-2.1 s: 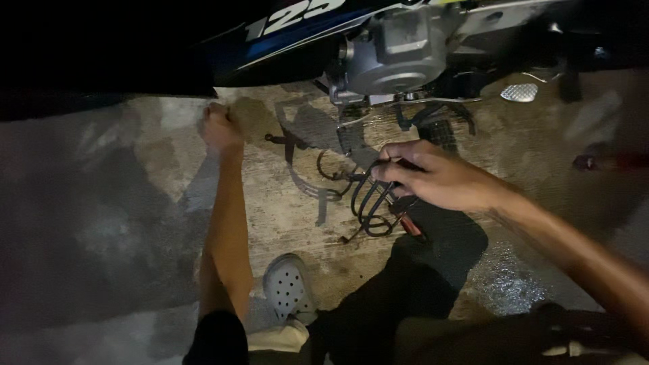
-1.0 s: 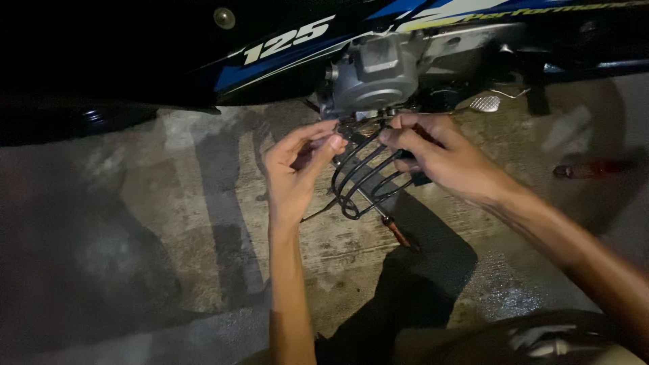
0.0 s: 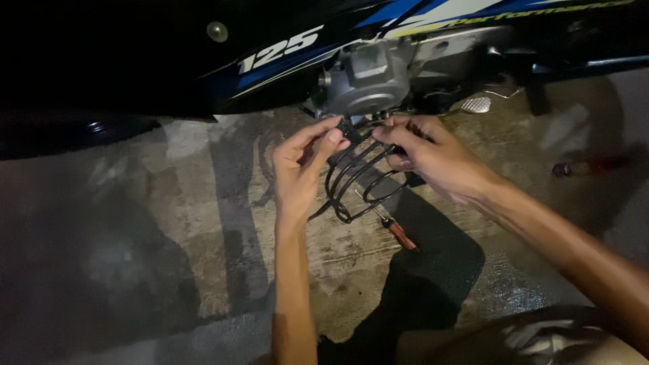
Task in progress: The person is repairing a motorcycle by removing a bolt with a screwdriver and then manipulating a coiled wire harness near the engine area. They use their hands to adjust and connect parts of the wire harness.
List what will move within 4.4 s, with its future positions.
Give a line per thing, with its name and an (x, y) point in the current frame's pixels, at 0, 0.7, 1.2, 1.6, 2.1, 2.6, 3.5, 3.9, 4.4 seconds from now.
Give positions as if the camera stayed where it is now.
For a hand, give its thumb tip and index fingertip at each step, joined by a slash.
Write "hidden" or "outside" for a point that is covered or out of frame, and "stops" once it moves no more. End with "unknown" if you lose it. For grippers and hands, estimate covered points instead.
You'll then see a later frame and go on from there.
black coiled wire guard: (360, 174) (375, 123) (374, 115) (380, 110) (382, 111) (387, 111) (381, 112) (384, 106) (386, 101)
left hand: (336, 135)/(337, 118) (357, 68)/(349, 63) (359, 63)/(346, 61) (363, 55)/(337, 56) (356, 57)/(326, 60) (357, 59)/(330, 68) (355, 59)/(327, 56) (357, 66)/(331, 60) (355, 73)/(339, 54)
right hand: (380, 132)/(371, 137) (398, 71)/(390, 80) (401, 63)/(401, 69) (404, 49)/(396, 57) (402, 44)/(400, 49) (400, 43)/(397, 56) (400, 44)/(397, 49) (405, 34)/(395, 45) (411, 30)/(396, 49)

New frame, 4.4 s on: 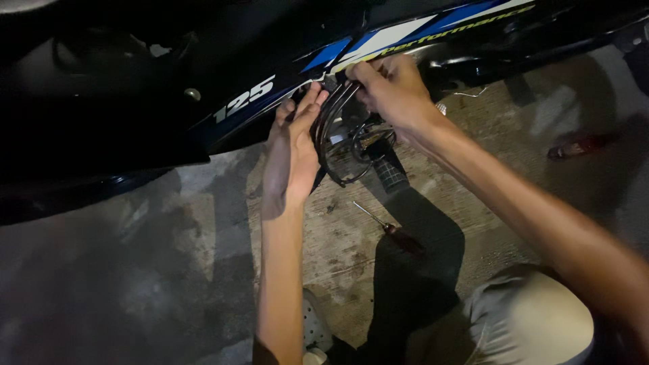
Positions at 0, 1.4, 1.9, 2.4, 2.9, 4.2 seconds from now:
black coiled wire guard: (347, 128) (341, 121) (339, 117) (339, 121) (328, 128) (368, 199)
left hand: (312, 110)/(298, 95) (322, 109)/(302, 102) (318, 98)/(301, 104) (316, 96)/(304, 116) (286, 119)/(277, 127) (345, 119)/(310, 90)
right hand: (354, 66)/(347, 82) (343, 68)/(345, 90) (357, 73)/(350, 97) (358, 79)/(349, 108) (360, 84)/(363, 95) (392, 150)/(397, 153)

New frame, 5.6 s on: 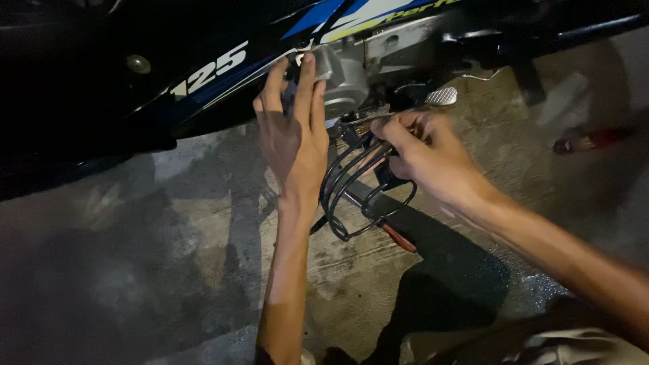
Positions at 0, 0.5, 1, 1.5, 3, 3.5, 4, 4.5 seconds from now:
black coiled wire guard: (360, 182) (362, 179) (358, 170) (346, 171) (338, 172) (338, 171) (334, 161) (338, 162)
left hand: (324, 89)/(315, 59) (310, 76)/(309, 60) (302, 81)/(301, 65) (282, 96)/(293, 91) (313, 121)/(311, 109) (314, 121)/(314, 107) (309, 120)/(307, 108) (309, 116)/(311, 103)
right hand: (384, 125)/(376, 135) (380, 119)/(379, 140) (386, 109)/(383, 131) (370, 109)/(363, 128) (358, 113)/(353, 129) (357, 113)/(354, 131) (357, 111)/(358, 132) (357, 107)/(363, 135)

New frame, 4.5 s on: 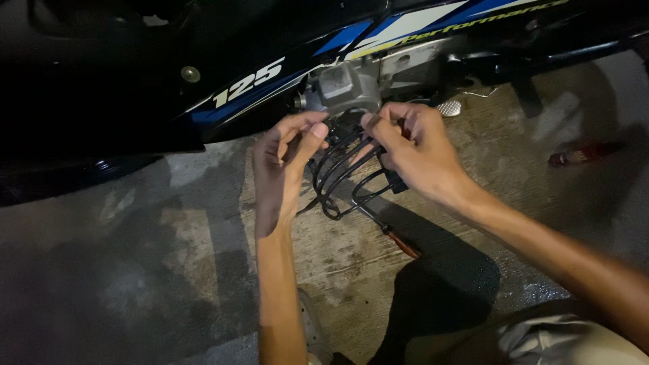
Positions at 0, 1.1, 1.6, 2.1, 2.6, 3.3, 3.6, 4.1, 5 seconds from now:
black coiled wire guard: (349, 170) (346, 137) (347, 132) (343, 133) (349, 131) (363, 124) (361, 124) (366, 115) (360, 112)
left hand: (324, 127)/(324, 115) (326, 85)/(332, 72) (321, 86)/(330, 68) (312, 90)/(320, 71) (315, 89)/(325, 71) (307, 105)/(327, 66) (311, 104)/(326, 68) (325, 106)/(327, 74) (338, 104)/(329, 71)
right hand: (368, 119)/(373, 145) (372, 77)/(365, 92) (376, 60)/(378, 72) (367, 62)/(371, 67) (370, 58)/(371, 69) (370, 43)/(376, 78) (375, 40)/(374, 65) (347, 79)/(375, 47) (352, 86)/(367, 69)

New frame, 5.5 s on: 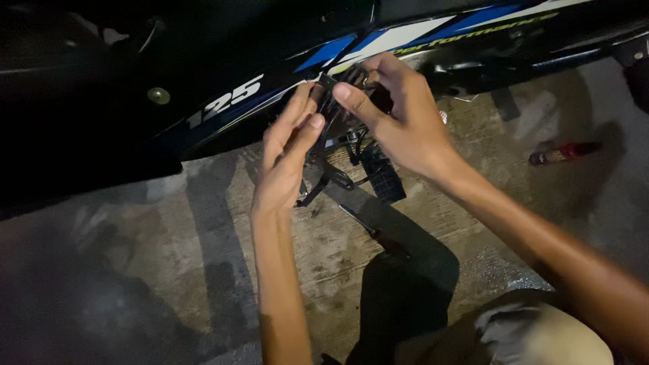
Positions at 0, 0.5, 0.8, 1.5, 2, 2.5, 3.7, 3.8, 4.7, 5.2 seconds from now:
black coiled wire guard: (343, 124) (342, 123) (348, 122) (356, 122) (358, 117) (359, 130) (393, 172) (395, 172) (421, 220) (379, 234)
left hand: (318, 118)/(310, 81) (307, 123)/(314, 81) (309, 121)/(314, 81) (312, 117)/(317, 77) (330, 134)/(316, 81) (324, 124)/(318, 83) (327, 89)/(320, 72) (324, 88)/(317, 70) (323, 110)/(309, 97) (331, 129)/(324, 107)
right hand: (338, 93)/(351, 88) (345, 94)/(347, 84) (343, 95)/(354, 88) (333, 90)/(363, 62) (333, 97)/(358, 67) (333, 102)/(360, 74) (383, 151)/(395, 139) (383, 154)/(394, 140) (431, 210)/(430, 198) (385, 236)/(387, 217)

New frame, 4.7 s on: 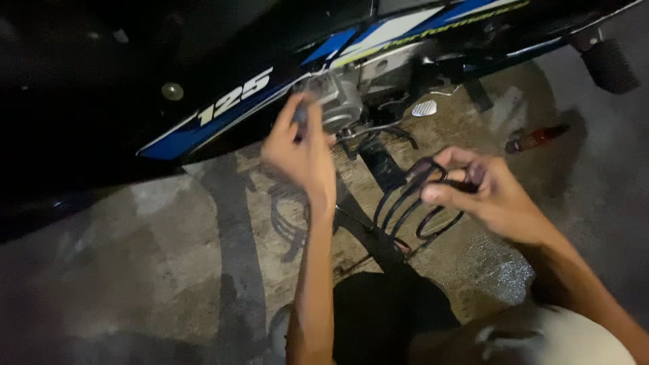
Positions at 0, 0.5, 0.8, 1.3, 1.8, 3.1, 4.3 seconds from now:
black coiled wire guard: (416, 203) (374, 221) (358, 237) (341, 243) (343, 245) (337, 250) (341, 279)
left hand: (312, 98)/(297, 86) (321, 117)/(314, 95) (318, 98)/(314, 72) (306, 114)/(302, 98) (354, 168)/(353, 157) (299, 241)/(301, 236) (300, 245)/(313, 240)
right hand: (425, 193)/(423, 181) (381, 222)/(381, 204) (369, 235)/(368, 220) (340, 229)/(346, 236) (357, 236)/(365, 232) (353, 238)/(353, 235) (345, 289)/(338, 263)

